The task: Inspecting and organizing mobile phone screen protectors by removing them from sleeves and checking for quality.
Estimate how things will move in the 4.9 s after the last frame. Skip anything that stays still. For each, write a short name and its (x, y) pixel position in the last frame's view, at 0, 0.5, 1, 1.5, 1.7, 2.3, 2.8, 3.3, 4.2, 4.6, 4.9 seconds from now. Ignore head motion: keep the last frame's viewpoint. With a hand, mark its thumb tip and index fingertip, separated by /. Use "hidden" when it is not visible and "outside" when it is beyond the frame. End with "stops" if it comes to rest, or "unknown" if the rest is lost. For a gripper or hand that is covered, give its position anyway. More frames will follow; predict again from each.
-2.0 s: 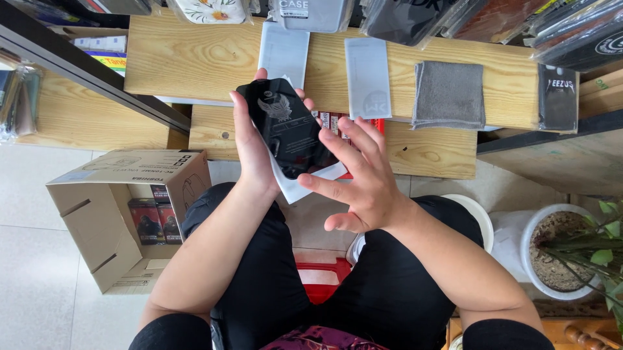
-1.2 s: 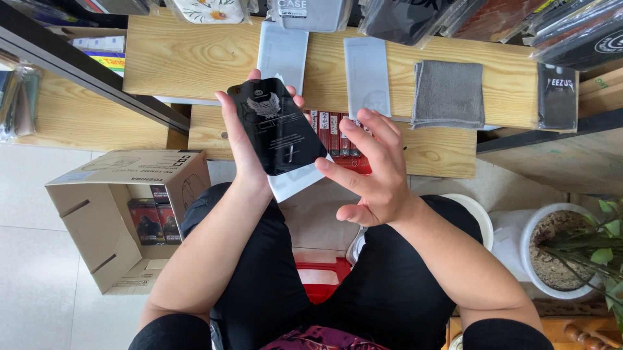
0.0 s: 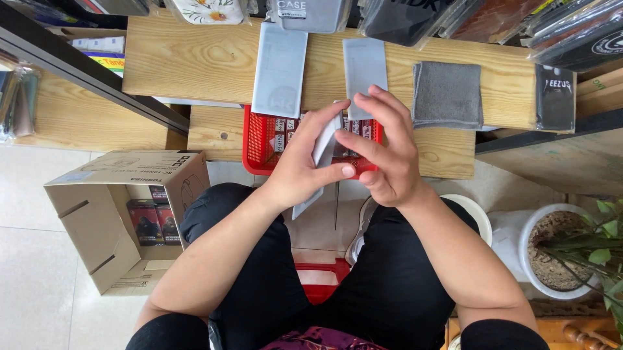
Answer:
black glass screen protector: (338, 160) (340, 150) (375, 136) (383, 139) (386, 138) (390, 134) (388, 133) (385, 136) (388, 135) (385, 136) (381, 139)
white translucent sleeve: (322, 154) (326, 140) (307, 147) (309, 150) (311, 150) (312, 147) (313, 149) (325, 151) (323, 151) (324, 150) (331, 146)
left hand: (360, 169)/(347, 95) (365, 170)/(331, 93) (312, 127)/(303, 79) (306, 120)/(310, 79) (304, 120)/(313, 83) (303, 120)/(312, 87) (303, 116)/(316, 87) (323, 116)/(329, 130) (324, 122)/(326, 129) (327, 125)/(327, 129) (336, 137)/(335, 132)
right hand: (365, 183)/(337, 134) (346, 153)/(342, 98) (415, 97)/(347, 104) (435, 105)/(355, 110) (440, 105)/(354, 108) (444, 99)/(358, 106) (439, 93)/(361, 103) (434, 106)/(369, 99) (436, 99)/(373, 95) (431, 120)/(376, 84) (421, 123)/(385, 76)

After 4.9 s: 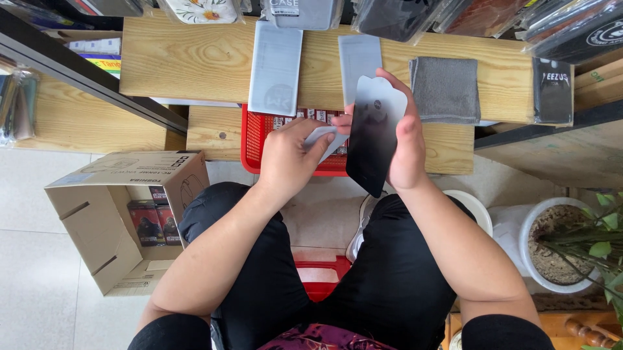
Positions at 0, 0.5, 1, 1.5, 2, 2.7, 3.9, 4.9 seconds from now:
black glass screen protector: (375, 135) (395, 119) (398, 105) (373, 116) (326, 120) hidden hidden hidden
white translucent sleeve: (326, 143) (321, 171) (322, 156) (324, 149) (316, 166) (328, 164) (300, 147) (328, 164)
left hand: (331, 134)/(330, 129) (325, 133)/(331, 128) (327, 134)/(333, 128) (331, 141)/(337, 132) (325, 124)/(329, 128) (343, 138)/(341, 127) (246, 82)/(276, 99) (320, 124)/(318, 141)
right hand: (414, 118)/(378, 72) (459, 89)/(390, 70) (461, 84)/(438, 71) (416, 95)/(430, 74) (335, 138)/(330, 115) (340, 136)/(341, 115) (300, 202)/(301, 208) (356, 119)/(343, 133)

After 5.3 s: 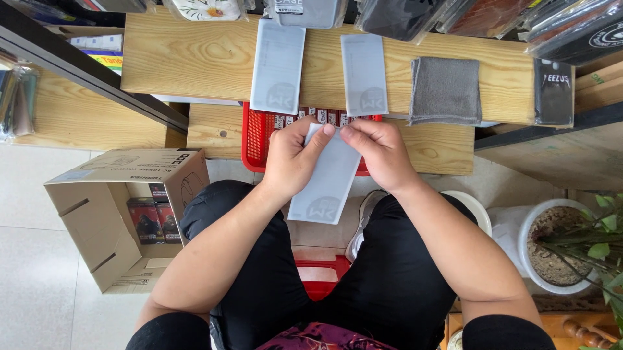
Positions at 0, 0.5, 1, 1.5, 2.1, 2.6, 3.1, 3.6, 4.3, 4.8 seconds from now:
white translucent sleeve: (326, 173) (323, 166) (292, 133) (326, 133) (338, 154) (337, 156) (283, 63) (285, 59) stops
left hand: (329, 125)/(323, 145) (302, 106)/(314, 131) (233, 71)/(263, 81) (329, 111)/(320, 113) (347, 136)/(333, 133) (332, 149)/(337, 125) (264, 64)/(264, 35) (302, 69)/(269, 55) (313, 83)/(269, 41) (304, 103)/(279, 65)
right hand: (346, 129)/(347, 149) (340, 126)/(336, 141) (309, 177)/(313, 199) (328, 139)/(321, 162) (366, 108)/(359, 114) (378, 92)/(367, 100) (357, 102)/(354, 110) (347, 79)/(383, 56) (351, 104)/(389, 54) (347, 108)/(377, 70)

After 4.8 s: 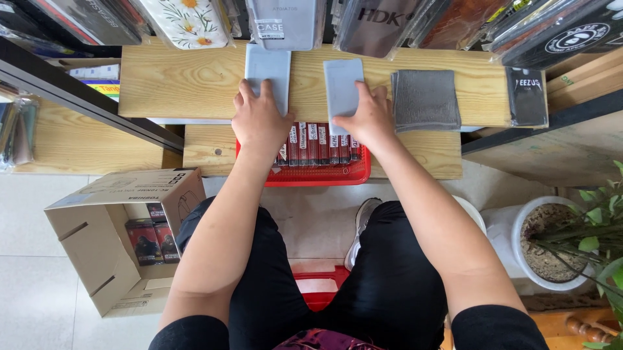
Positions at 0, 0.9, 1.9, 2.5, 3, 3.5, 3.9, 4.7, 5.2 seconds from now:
white translucent sleeve: (344, 95) (321, 116) (313, 142) (313, 146) (307, 147) (349, 200) (354, 214) (323, 233) (312, 227)
black glass screen protector: hidden hidden hidden (311, 90) (300, 81) (357, 136) (395, 120) (337, 175) (321, 170)
left hand: (291, 118)/(266, 85) (307, 100)/(304, 86) (282, 110)/(344, 101) (284, 115)/(346, 125) (306, 130)/(335, 119) (345, 178)/(383, 172) (351, 193)/(393, 189) (313, 142)/(366, 158) (295, 131)/(348, 141)
right hand: (332, 121)/(358, 84) (329, 146)/(333, 132) (308, 191)/(320, 210) (309, 188)/(309, 198) (357, 126)/(344, 130) (384, 119)/(338, 107) (452, 64)/(410, 65) (378, 97)/(340, 105) (361, 134)/(335, 101)

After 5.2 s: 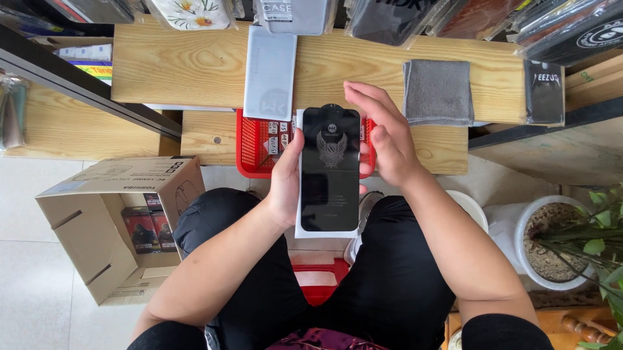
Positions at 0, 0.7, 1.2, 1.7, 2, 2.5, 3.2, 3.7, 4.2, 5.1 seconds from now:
white translucent sleeve: (321, 234) (292, 217) (250, 108) (288, 215) (290, 115) (284, 112) (294, 116) (292, 114) (295, 215) (315, 130)
black glass screen protector: (330, 168) (301, 150) (288, 140) (296, 147) (321, 165) (315, 160) (321, 166) (320, 163) (301, 148) (331, 177)
left hand: (303, 125)/(359, 138) (258, 108)/(321, 105) (246, 104)/(310, 109) (258, 111)/(318, 111) (289, 126)/(328, 117) (285, 123)/(336, 130) (294, 124)/(346, 124) (291, 126)/(346, 134) (262, 113)/(322, 115) (314, 139)/(350, 137)
right hand: (376, 132)/(347, 93) (325, 210)/(291, 163) (311, 254)/(272, 214) (318, 217)/(281, 187) (346, 169)/(312, 133) (341, 183)/(322, 125) (342, 176)/(309, 134) (353, 163)/(339, 106) (309, 229)/(273, 186) (346, 166)/(326, 110)

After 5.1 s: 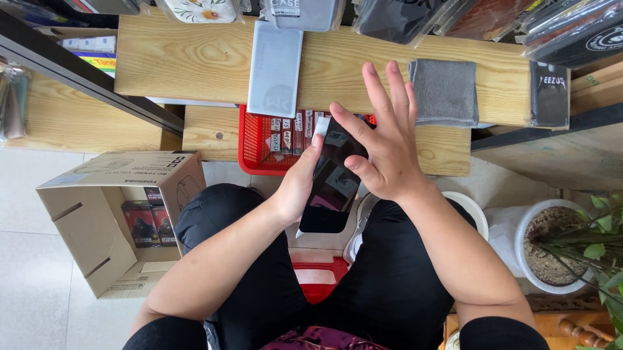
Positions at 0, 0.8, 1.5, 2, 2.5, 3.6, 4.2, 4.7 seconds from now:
white translucent sleeve: (320, 127) (309, 225) (312, 202) (298, 189) (290, 191) (295, 184) (301, 160) (323, 166)
black glass screen protector: (335, 175) (329, 159) (300, 134) (279, 124) (286, 128) (288, 129) (314, 146) (342, 171)
left hand: (319, 137)/(355, 135) (299, 119)/(344, 122) (266, 103)/(305, 99) (239, 94)/(298, 80) (229, 95)/(295, 78) (232, 101)/(265, 79) (297, 117)/(291, 79) (360, 181)/(340, 100)
right hand: (352, 165)/(332, 107) (361, 146)/(355, 84) (346, 194)/(323, 125) (343, 221)/(314, 153) (327, 245)/(293, 190) (339, 234)/(309, 178) (349, 230)/(310, 179) (374, 187)/(338, 137)

